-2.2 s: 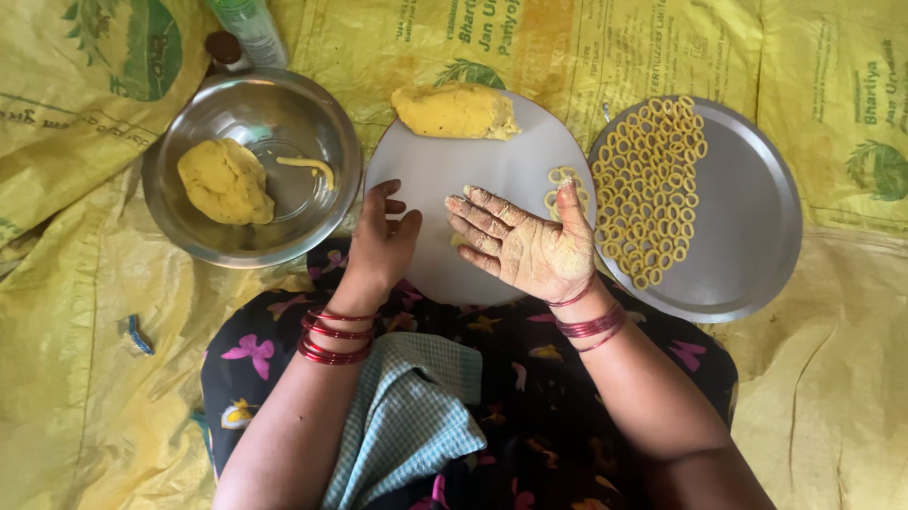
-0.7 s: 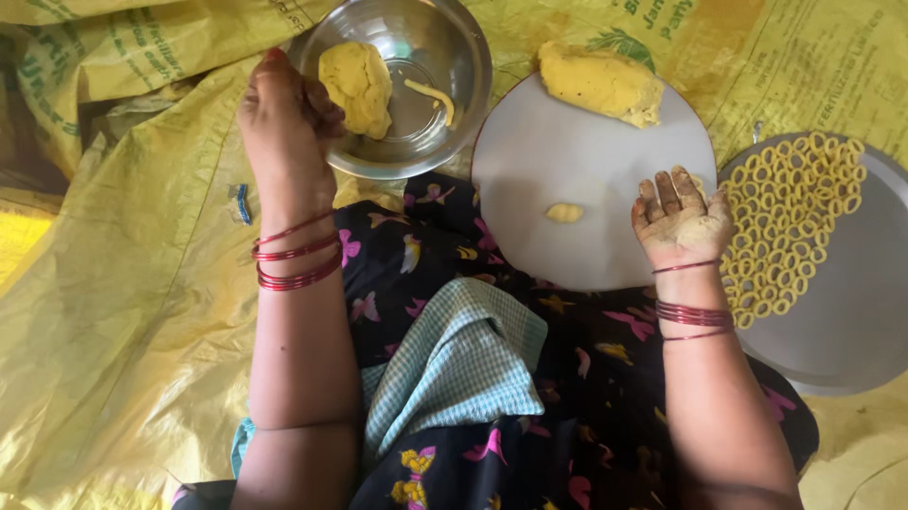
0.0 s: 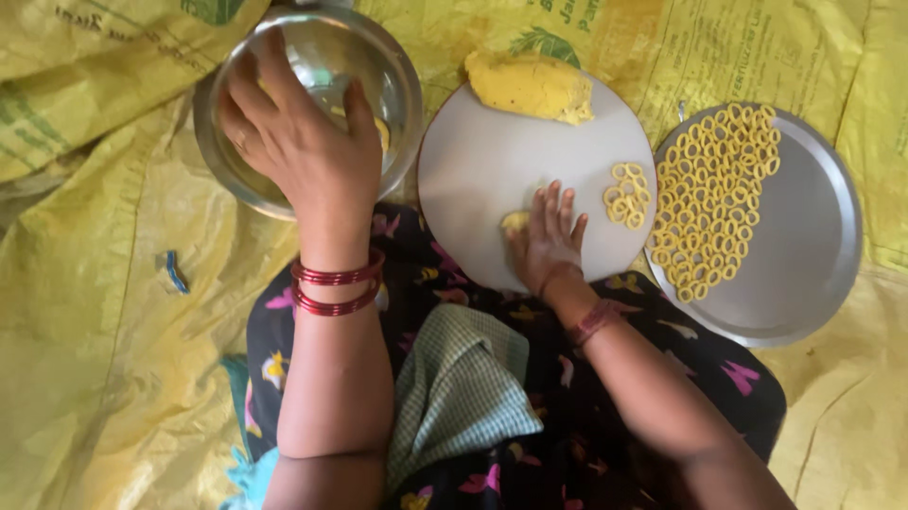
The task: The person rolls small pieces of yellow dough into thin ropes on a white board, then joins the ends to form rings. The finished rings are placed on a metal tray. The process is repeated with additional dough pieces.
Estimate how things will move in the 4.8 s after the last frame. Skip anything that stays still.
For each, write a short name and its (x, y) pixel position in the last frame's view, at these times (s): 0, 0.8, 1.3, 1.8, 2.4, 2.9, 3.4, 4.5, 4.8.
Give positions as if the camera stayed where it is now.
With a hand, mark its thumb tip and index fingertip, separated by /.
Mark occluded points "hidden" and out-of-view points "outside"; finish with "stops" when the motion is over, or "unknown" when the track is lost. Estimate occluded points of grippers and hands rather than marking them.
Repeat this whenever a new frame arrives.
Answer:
small yellow dough piece / rope: (518, 222) (518, 221) (518, 220) (519, 218) (521, 216) (514, 194) (516, 195) (522, 183) (524, 190)
left hand: (354, 90)/(261, 20) (337, 74)/(283, 38) (348, 82)/(297, 48) (359, 84)/(305, 44) (359, 90)/(310, 58) (364, 93)/(316, 58) (364, 92)/(317, 55) (380, 93)/(327, 53) (381, 94)/(330, 56)
right hand: (509, 234)/(543, 189) (471, 213)/(488, 157) (524, 262)/(522, 219) (460, 193)/(484, 147) (482, 264)/(513, 224) (483, 210)/(521, 172) (486, 211)/(521, 172) (481, 195)/(517, 158) (481, 219)/(515, 174)

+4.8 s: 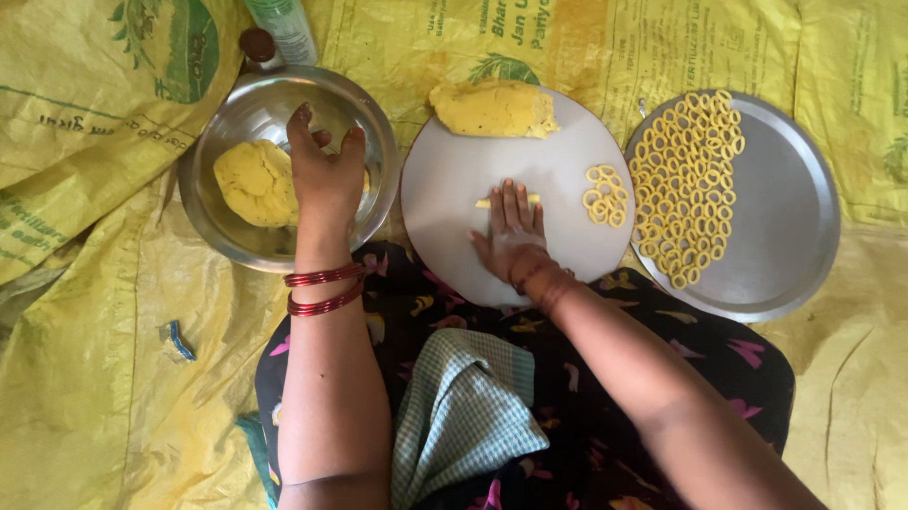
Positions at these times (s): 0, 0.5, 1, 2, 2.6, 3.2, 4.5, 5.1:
small yellow dough piece / rope: (508, 201) (509, 219) (515, 197) (511, 208) (512, 206) (515, 185) (517, 183) (512, 213)
right hand: (471, 235)/(498, 188) (472, 274)/(487, 238) (463, 226)/(481, 181) (465, 261)/(484, 212) (471, 263)/(486, 210) (459, 226)/(474, 176) (488, 204)/(512, 160) (493, 267)/(515, 219)

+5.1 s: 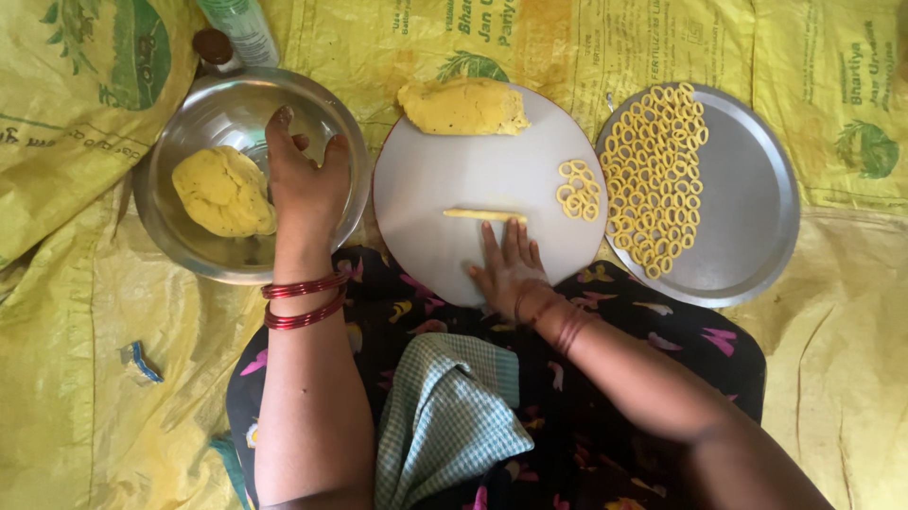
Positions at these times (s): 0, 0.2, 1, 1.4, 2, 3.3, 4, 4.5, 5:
small yellow dough piece / rope: (485, 215) (488, 195) (486, 223) (482, 188) (485, 219) (479, 185) (482, 212) (481, 184) (485, 212)
left hand: (339, 140)/(285, 109) (341, 141)/(287, 107) (351, 148)/(297, 113) stops
right hand: (469, 271)/(489, 222) (472, 222)/(494, 175) (467, 278)/(486, 229) (460, 214)/(475, 167) (457, 284)/(466, 233) (436, 223)/(444, 173) (433, 286)/(436, 234) (426, 230)/(422, 182) (424, 286)/(425, 234)

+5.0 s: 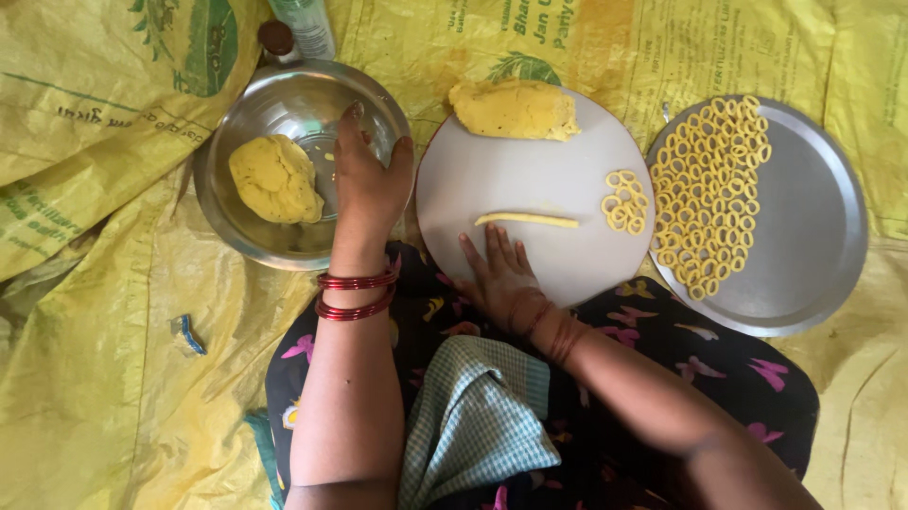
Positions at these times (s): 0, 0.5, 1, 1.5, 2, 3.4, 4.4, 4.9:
small yellow dough piece / rope: (526, 217) (526, 182) (526, 213) (516, 185) (510, 225) (515, 192) (514, 200) (511, 217)
right hand: (459, 286)/(465, 234) (454, 225)/(454, 176) (461, 280)/(459, 229) (442, 216)/(444, 169) (460, 285)/(458, 235) (447, 220)/(450, 175) (470, 237)/(472, 190) (484, 279)/(476, 229)

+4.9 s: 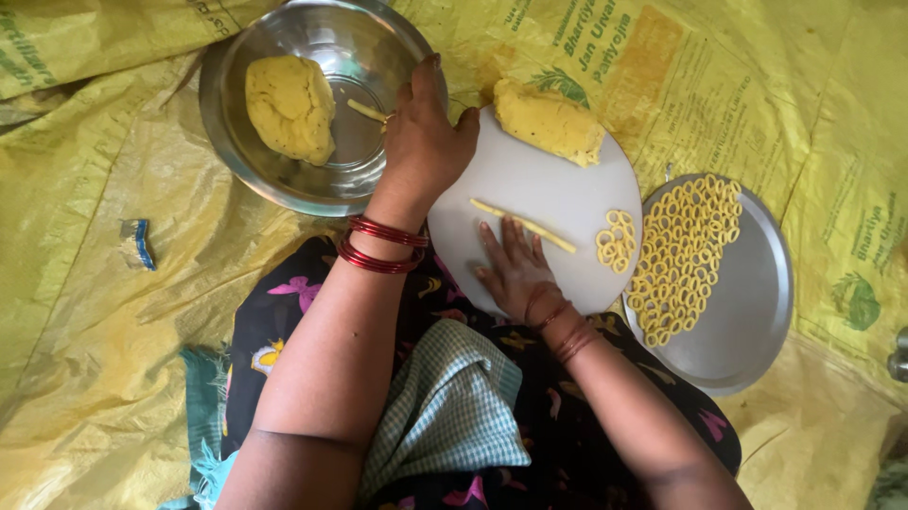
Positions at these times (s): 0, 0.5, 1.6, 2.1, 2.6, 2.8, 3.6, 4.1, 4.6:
small yellow dough piece / rope: (525, 222) (530, 204) (531, 195) (522, 226) (528, 199) (529, 202) (529, 202) (526, 224) (530, 206)
right hand: (479, 272)/(486, 222) (472, 220)/(486, 175) (498, 207)/(514, 164) (497, 281)/(504, 233) (499, 214)/(518, 174) (498, 231)/(515, 189) (518, 219)/(552, 188) (518, 267)/(544, 232) (528, 230)/(564, 202)

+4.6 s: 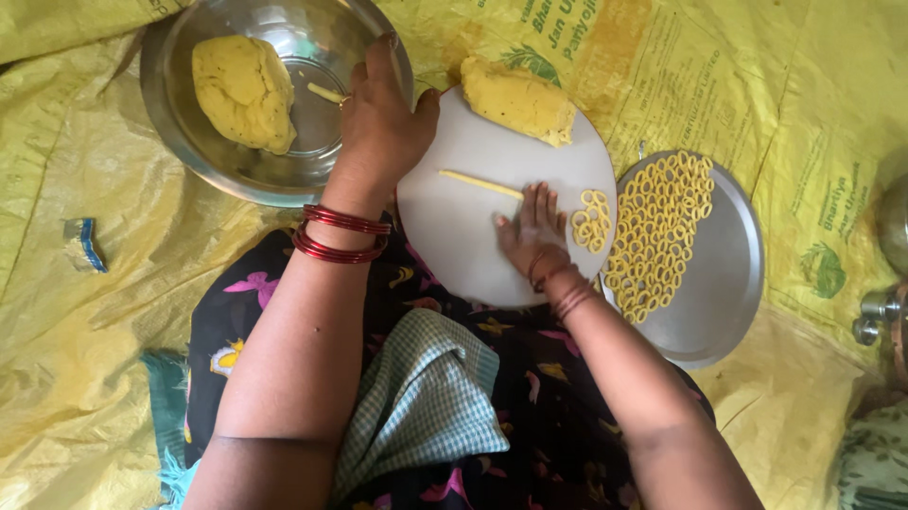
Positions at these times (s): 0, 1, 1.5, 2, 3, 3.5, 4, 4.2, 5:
small yellow dough piece / rope: (501, 190) (497, 196) (495, 194) (494, 210) (494, 212) (498, 185) (489, 216) (492, 218) (485, 210)
right hand: (500, 215)/(535, 184) (497, 233)/(530, 201) (495, 232)/(528, 200) (500, 266)/(533, 236) (507, 272)/(534, 242) (522, 211)/(553, 183) (512, 279)/(535, 243) (513, 285)/(537, 253) (515, 265)/(540, 233)

